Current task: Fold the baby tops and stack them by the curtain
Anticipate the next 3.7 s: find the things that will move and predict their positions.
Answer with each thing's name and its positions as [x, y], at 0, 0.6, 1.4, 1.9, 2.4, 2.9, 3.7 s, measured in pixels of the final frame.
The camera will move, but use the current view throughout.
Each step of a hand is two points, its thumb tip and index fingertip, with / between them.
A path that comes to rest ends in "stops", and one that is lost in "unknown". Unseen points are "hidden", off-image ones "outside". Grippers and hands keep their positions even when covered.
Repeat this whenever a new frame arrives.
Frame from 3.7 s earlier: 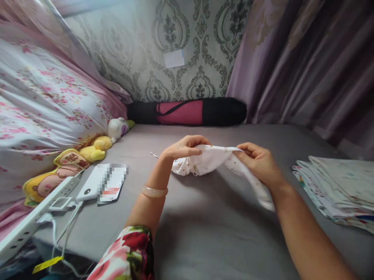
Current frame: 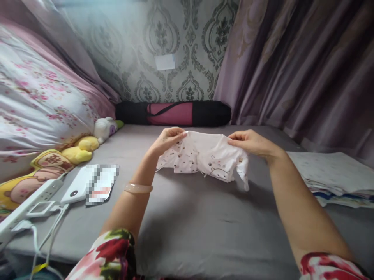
white printed baby top: [202, 154] [204, 154] [204, 151] [207, 142] [202, 208] [200, 186] [194, 166]
left hand: [187, 134]/[186, 137] [181, 125]/[178, 128] [187, 123]/[186, 126] [180, 117]/[181, 116] [173, 145]/[172, 150] [182, 152]/[180, 155] [184, 141]/[181, 142]
right hand: [227, 141]/[226, 142] [234, 125]/[233, 125] [236, 124]/[233, 126] [243, 119]/[240, 120] [236, 147]/[234, 149] [216, 156]/[217, 158] [209, 142]/[210, 144]

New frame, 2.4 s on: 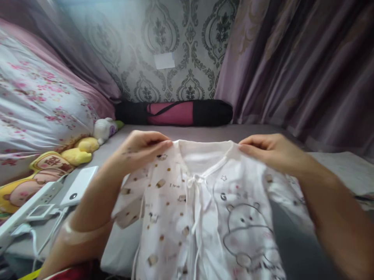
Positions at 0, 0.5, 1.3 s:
white printed baby top: [203, 214] [201, 188] [196, 166]
left hand: [173, 147]/[172, 152] [183, 153]/[180, 156] [185, 141]/[182, 142]
right hand: [239, 149]/[236, 150] [217, 156]/[219, 159] [210, 142]/[211, 144]

